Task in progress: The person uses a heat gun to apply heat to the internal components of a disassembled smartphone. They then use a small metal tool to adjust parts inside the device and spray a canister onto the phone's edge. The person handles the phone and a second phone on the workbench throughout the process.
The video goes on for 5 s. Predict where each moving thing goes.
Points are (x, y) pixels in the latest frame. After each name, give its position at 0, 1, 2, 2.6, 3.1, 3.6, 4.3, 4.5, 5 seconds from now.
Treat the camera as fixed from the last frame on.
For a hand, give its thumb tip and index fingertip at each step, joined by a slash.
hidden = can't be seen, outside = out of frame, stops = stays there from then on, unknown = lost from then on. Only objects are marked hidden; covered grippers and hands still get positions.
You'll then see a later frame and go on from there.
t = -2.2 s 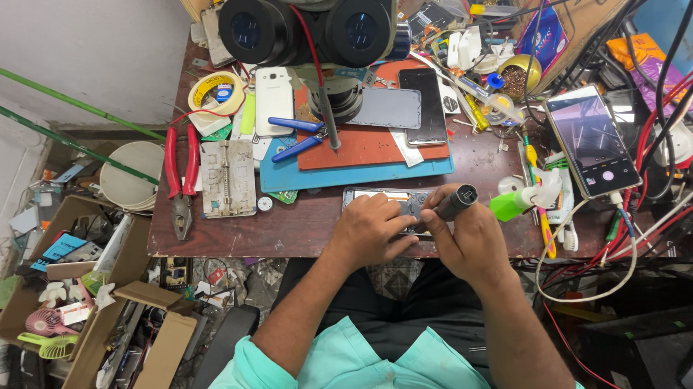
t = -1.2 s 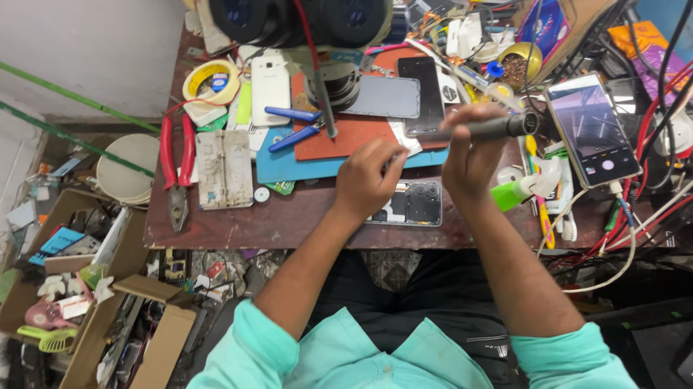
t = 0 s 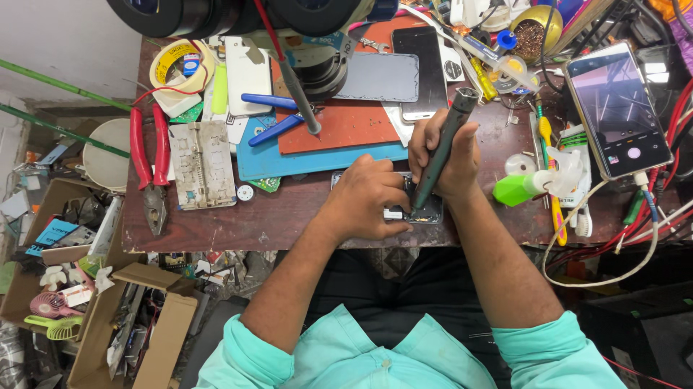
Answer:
dark grey pen-shaped electric screwdriver: (442, 151) (445, 160) (441, 179) (532, 208) (445, 165) (436, 157) (421, 151) (420, 151) (400, 158)
disassembled smartphone with exposed battery: (388, 198) (388, 199) (388, 198) (394, 197) (393, 196) (402, 196) (422, 201) stops
left hand: (407, 234)/(402, 214) (407, 235)/(402, 214) (409, 233)/(405, 210) (371, 190)/(367, 188) (365, 216)/(337, 171) (384, 231)/(348, 180) (398, 238)/(371, 178) stops
right hand: (478, 127)/(435, 142) (483, 153)/(437, 162) (474, 188)/(428, 179) (564, 206)/(532, 184) (457, 158)/(450, 147) (436, 151)/(437, 141) (418, 150)/(419, 139) (417, 148)/(418, 138) (388, 157)/(398, 147)

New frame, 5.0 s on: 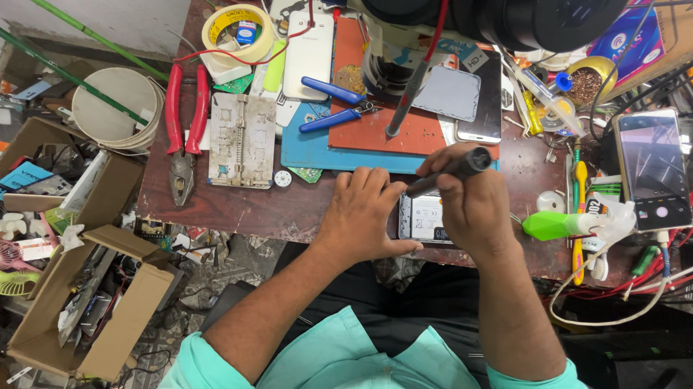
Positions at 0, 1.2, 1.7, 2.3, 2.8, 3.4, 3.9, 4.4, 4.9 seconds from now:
dark grey pen-shaped electric screwdriver: (447, 175) (451, 174) (456, 174) (492, 189) (481, 199) (467, 194) (457, 184) (440, 189) (442, 189)
left hand: (414, 251)/(399, 188) (393, 203)/(399, 188) (399, 205)/(400, 190) (406, 201)/(402, 196) (396, 174)/(388, 181) (399, 169)/(386, 176) (400, 176)/(392, 179) (393, 211)/(389, 207) (398, 213)/(391, 208)
right hand: (439, 172)/(443, 164) (441, 174)/(444, 163) (450, 176)/(452, 162) (495, 201)/(493, 174) (487, 213)/(483, 183) (467, 200)/(467, 181) (447, 181)/(448, 174) (425, 185)/(434, 179) (429, 185)/(435, 182)

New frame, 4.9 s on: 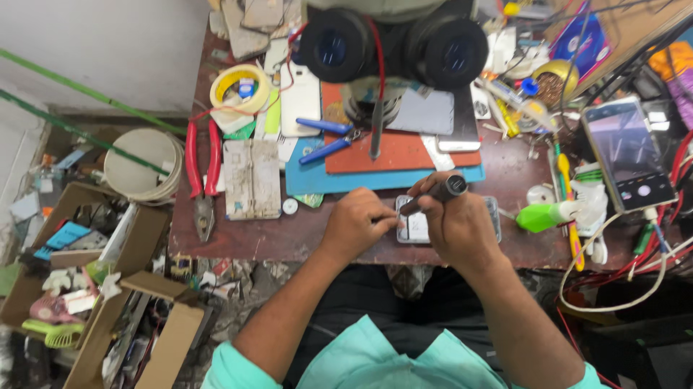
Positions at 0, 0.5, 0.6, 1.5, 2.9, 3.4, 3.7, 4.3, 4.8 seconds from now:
dark grey pen-shaped electric screwdriver: (433, 197) (446, 200) (461, 199) (455, 202) (431, 203) (433, 197) (437, 197) (470, 194) (464, 206)
left hand: (400, 225)/(393, 221) (401, 222)/(397, 218) (398, 215)/(394, 210) (397, 204)/(388, 209) (398, 174)/(400, 179) (403, 194)/(403, 188) (404, 194)/(404, 192) (405, 192)/(404, 193) (396, 179)/(393, 194)
right hand: (420, 195)/(426, 191) (443, 204)/(447, 187) (461, 202)/(459, 185) (450, 200)/(453, 191) (412, 205)/(421, 198) (416, 197)/(426, 192) (419, 197)/(430, 190) (467, 199)/(468, 180) (465, 212)/(463, 193)

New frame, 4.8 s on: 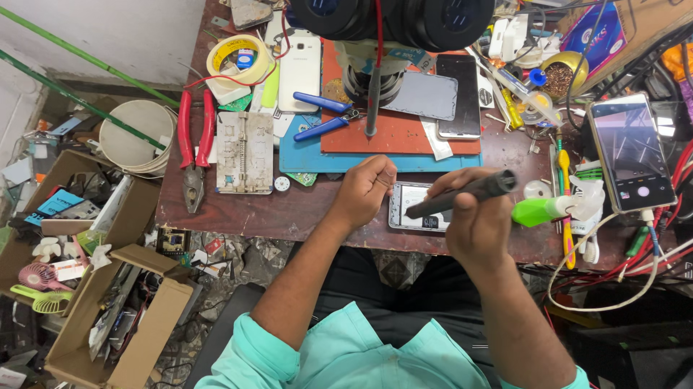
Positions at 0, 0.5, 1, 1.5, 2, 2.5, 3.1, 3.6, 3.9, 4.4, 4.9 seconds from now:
dark grey pen-shaped electric screwdriver: (460, 196) (445, 199) (446, 201) (444, 202) (446, 203) (428, 200) (425, 200) (428, 199) (434, 202) (470, 196) (456, 206)
right hand: (460, 200)/(460, 182) (435, 201)/(443, 186) (437, 205)/(445, 189) (433, 206)/(441, 190) (436, 207)/(445, 192) (410, 196)/(420, 189) (403, 198)/(415, 195) (413, 197)/(422, 189) (422, 201)/(431, 189) (473, 205)/(475, 181) (457, 214)/(457, 193)

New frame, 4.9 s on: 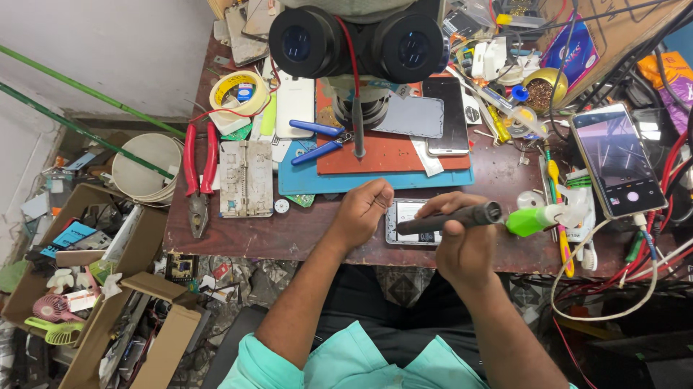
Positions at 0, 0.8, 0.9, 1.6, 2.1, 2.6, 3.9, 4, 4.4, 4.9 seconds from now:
dark grey pen-shaped electric screwdriver: (449, 219) (435, 226) (426, 228) (422, 226) (432, 229) (431, 227) (544, 272) (533, 273) (575, 302) (679, 287)
left hand: (391, 187)/(386, 202) (396, 188)/(389, 203) (396, 188)/(390, 204) (396, 188)/(389, 204) (396, 189)/(389, 204) (398, 189)/(390, 204) (390, 167)/(377, 172) (389, 156)/(377, 161) (374, 149)/(366, 146) (369, 155)/(360, 157)
right hand: (450, 227)/(450, 207) (424, 231)/(429, 216) (413, 230)/(421, 218) (405, 229)/(416, 217) (421, 233)/(427, 218) (420, 231)/(426, 216) (571, 298)/(551, 256) (557, 300)/(541, 256) (607, 341)/(589, 282) outside

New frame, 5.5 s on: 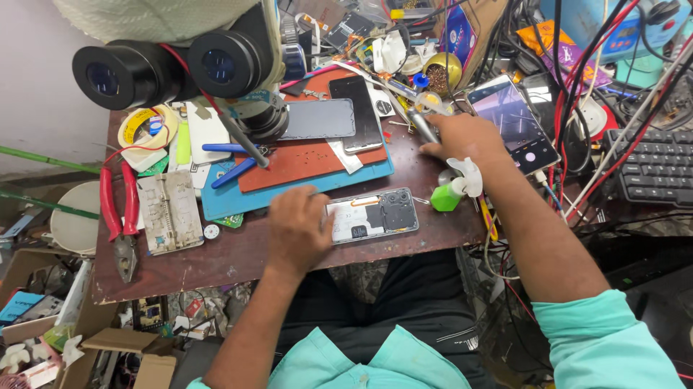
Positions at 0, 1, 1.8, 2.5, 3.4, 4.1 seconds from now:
dark grey pen-shaped electric screwdriver: (439, 138) (426, 149) stops
left hand: (337, 211)/(325, 199) (384, 233)/(375, 209) (384, 225)/(375, 202) (386, 225)/(377, 204) (382, 223)/(371, 206) (378, 250)/(361, 227)
right hand: (426, 153)/(431, 125) (430, 253)/(433, 232) (427, 228)/(417, 213) (428, 224)/(418, 211) (426, 225)/(413, 208) (418, 245)/(413, 240)

